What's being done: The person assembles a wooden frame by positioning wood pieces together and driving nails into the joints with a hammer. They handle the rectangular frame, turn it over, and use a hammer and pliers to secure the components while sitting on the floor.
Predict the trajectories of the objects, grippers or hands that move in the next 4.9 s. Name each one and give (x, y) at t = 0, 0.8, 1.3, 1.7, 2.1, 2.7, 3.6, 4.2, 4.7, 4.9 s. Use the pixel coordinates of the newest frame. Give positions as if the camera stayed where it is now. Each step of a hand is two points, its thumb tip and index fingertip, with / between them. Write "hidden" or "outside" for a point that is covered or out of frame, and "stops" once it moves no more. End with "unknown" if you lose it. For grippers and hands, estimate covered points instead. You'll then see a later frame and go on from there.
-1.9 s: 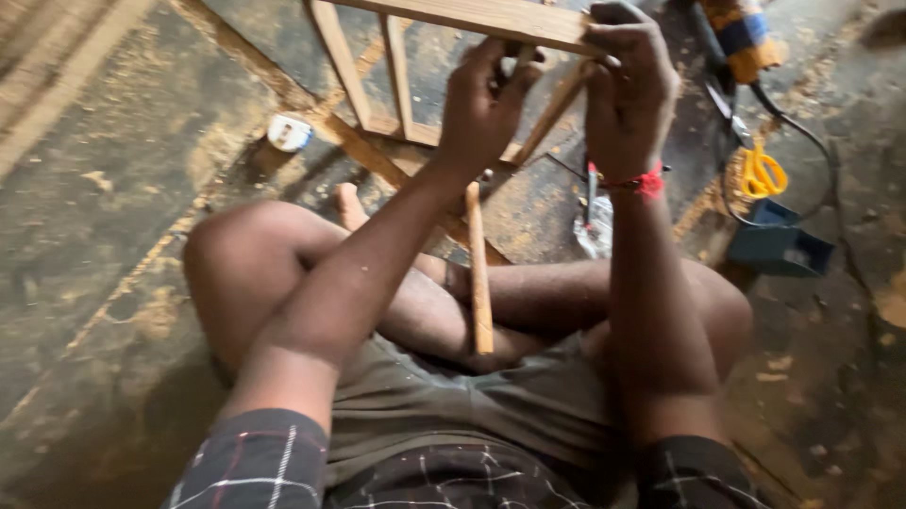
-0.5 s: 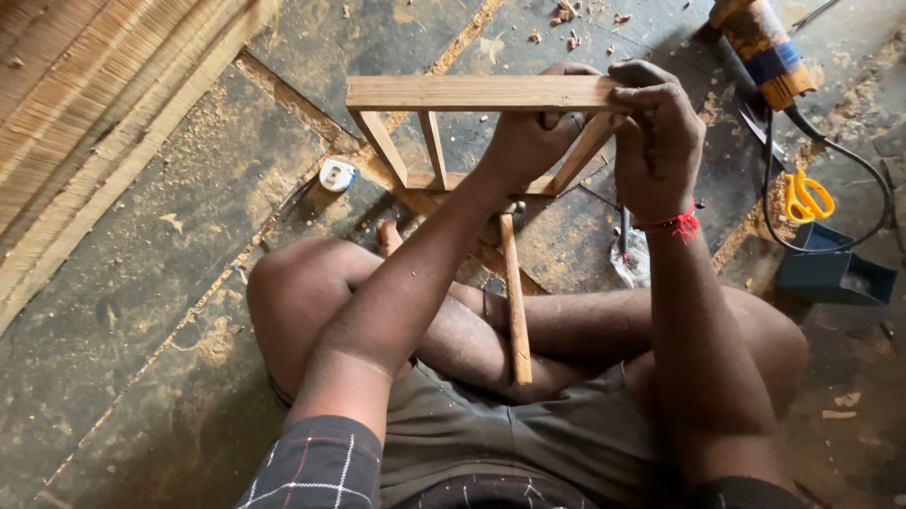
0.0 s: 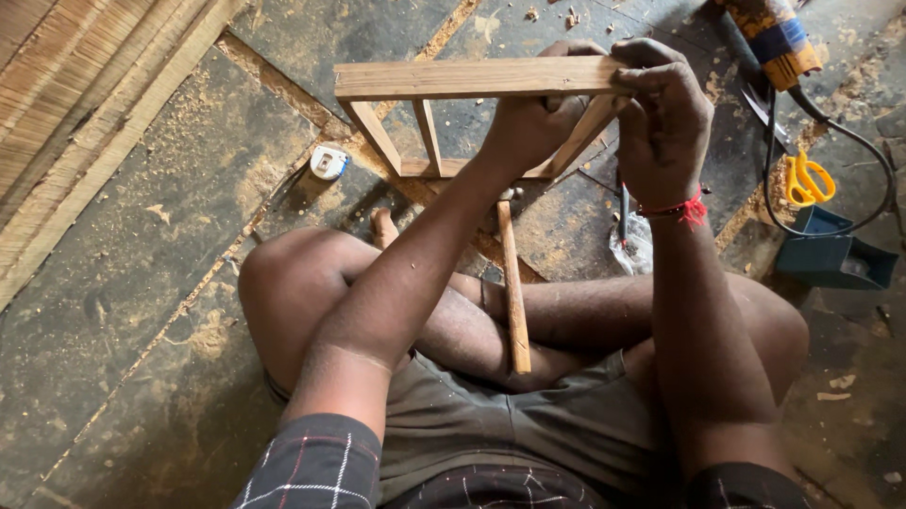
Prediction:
wooden frame with slats: (467, 99) (467, 102) (476, 82) (490, 101) (490, 105) (489, 98) (491, 119) (499, 112) stops
wooden-handled hammer: (511, 280) (511, 280) (511, 280) (511, 280) (511, 280) (511, 280) (511, 280) (511, 280) (521, 277) (529, 257)
left hand: (580, 97)/(589, 50) (586, 117)/(556, 55) (566, 128)/(537, 69) (564, 214)/(569, 203) (554, 209)/(571, 215) (571, 228)/(570, 228) (583, 66)/(594, 54) (584, 61)/(591, 52) stops
right hand: (628, 103)/(625, 78) (624, 107)/(621, 80) (617, 100)/(657, 27) (625, 104)/(646, 50) (625, 111)/(644, 60) (625, 116)/(650, 54) (619, 124)/(639, 56) (629, 120)/(657, 49) (514, 307)/(532, 247) (525, 280)/(530, 238)

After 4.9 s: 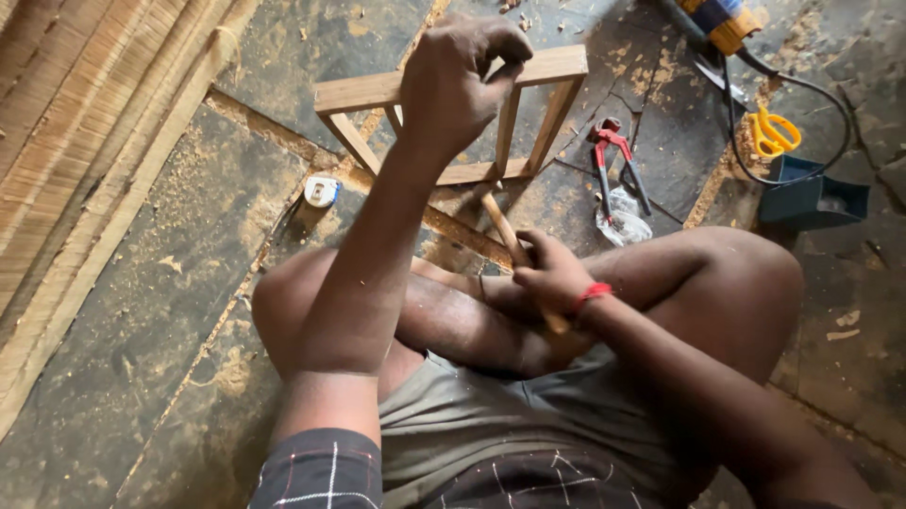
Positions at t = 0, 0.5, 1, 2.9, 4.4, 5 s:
wooden frame with slats: (453, 110) (453, 110) (453, 110) (453, 110) (441, 108) (438, 100)
wooden-handled hammer: (515, 247) (617, 118) (605, 106) (577, 291) (587, 301) (587, 301)
left hand: (521, 58)/(524, 48) (518, 61)/outside (520, 67)/(498, 21) (528, 56)/(506, 58) (530, 103)/(523, 85) (535, 101)/(524, 84)
right hand: (515, 271)/(515, 230) (677, 230)/(689, 149) (678, 186)/(667, 109) (588, 326)/(580, 286) (577, 100)/(558, 77) (580, 99)/(553, 73)

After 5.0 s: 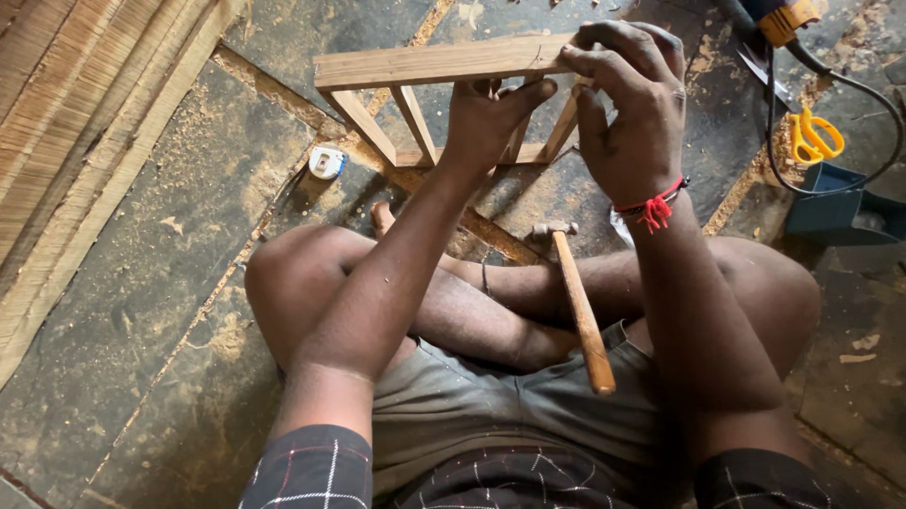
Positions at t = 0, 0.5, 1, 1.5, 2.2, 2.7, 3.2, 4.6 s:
wooden frame with slats: (446, 82) (444, 85) (446, 87) (447, 83) (451, 86) (448, 90) (453, 86) (440, 100)
left hand: (549, 90)/(539, 70) (553, 88)/(544, 67) (542, 92)/(532, 54) (541, 90)/(534, 56) (545, 94)/(534, 51) (544, 92)/(533, 54) (544, 89)/(534, 55) (528, 105)/(520, 80)
right hand: (596, 92)/(569, 63) (605, 91)/(570, 64) (596, 79)/(572, 51) (605, 79)/(577, 49) (606, 73)/(577, 53) (605, 73)/(577, 53) (608, 64)/(581, 57) (581, 144)/(547, 89)

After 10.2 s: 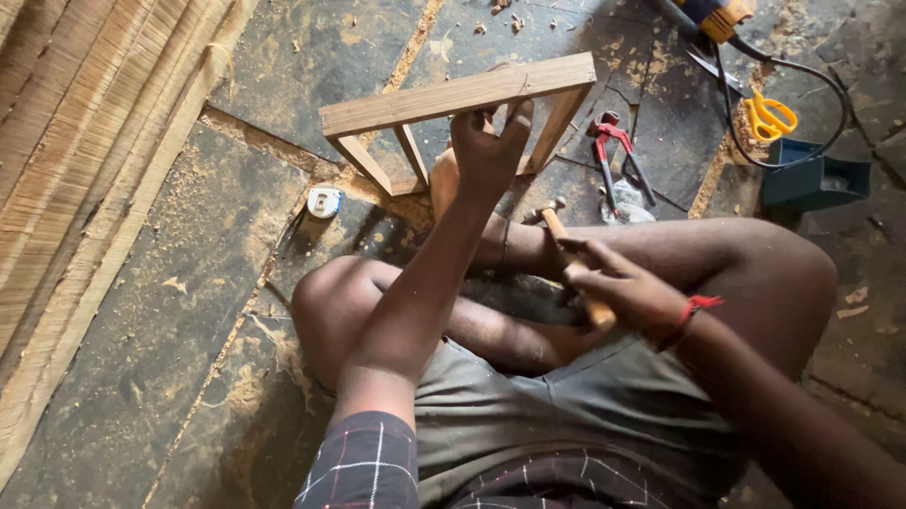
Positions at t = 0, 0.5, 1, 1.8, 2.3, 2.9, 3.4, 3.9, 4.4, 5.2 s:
wooden frame with slats: (453, 109) (433, 118) (426, 124) (428, 113) (422, 115) (429, 115) (431, 114) (451, 120) (456, 108) (449, 117)
wooden-handled hammer: (569, 257) (746, 155) (633, 138) (628, 140) (630, 105) (611, 142) (669, 106) (680, 196) (612, 275) (612, 275)
red pincer pliers: (616, 153) (616, 153) (616, 153) (616, 153) (616, 153) (616, 153) (616, 153) (616, 153) (622, 148) (676, 151)
left hand: (526, 109)/(506, 75) (522, 112)/(505, 79) (523, 115)/(509, 84) (528, 114)/(521, 94) (525, 114)/(514, 90) (529, 110)/(521, 93) (528, 113)/(522, 96) (536, 110)/(517, 100) (531, 110)/(513, 86) (535, 124)/(515, 101)
right hand: (574, 275)/(565, 236) (698, 322)/(734, 220) (692, 232)/(683, 154) (682, 235)/(672, 176) (689, 230)/(697, 151) (666, 228)/(660, 179) (717, 238)/(757, 157) (643, 292)/(636, 284) (608, 179)/(635, 155) (685, 143)/(670, 124)

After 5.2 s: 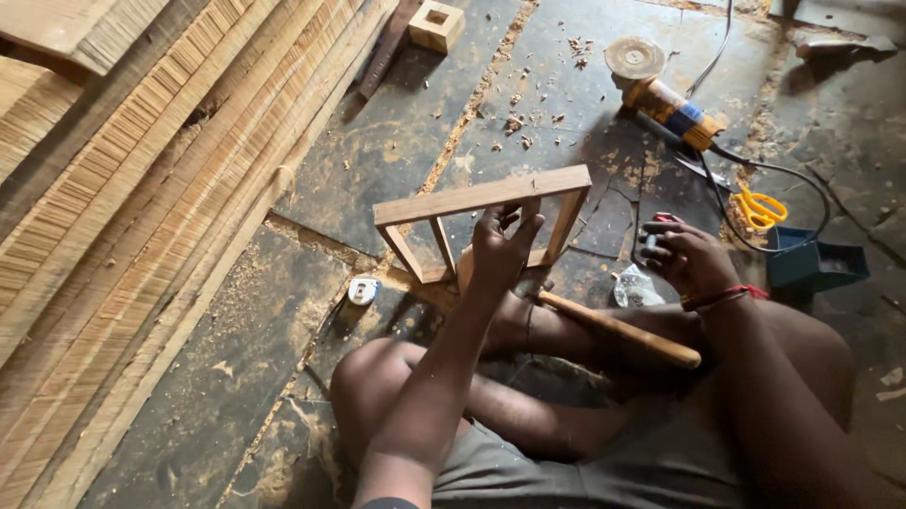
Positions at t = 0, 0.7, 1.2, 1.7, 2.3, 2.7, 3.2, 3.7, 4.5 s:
wooden frame with slats: (478, 209) (508, 252) stops
red pincer pliers: (660, 238) (643, 264) (799, 294) (588, 197) (562, 166) (557, 170) (548, 176) (543, 167) (533, 147)
left hand: (540, 217)/(523, 200) (548, 238)/(522, 203) (687, 359)/(666, 281) (546, 180)/(550, 179) (539, 164)/(542, 149) (533, 171)/(545, 138) (547, 181)/(543, 171) (506, 177)/(515, 124) (494, 164)/(485, 101)
right hand: (668, 232)/(654, 218) (660, 225)/(653, 231) (865, 238)/(816, 244) (681, 135)/(629, 120) (604, 97)/(542, 95) (573, 96)/(537, 128) (555, 133)/(529, 156) (543, 86)/(527, 105) (509, 108)/(517, 103)

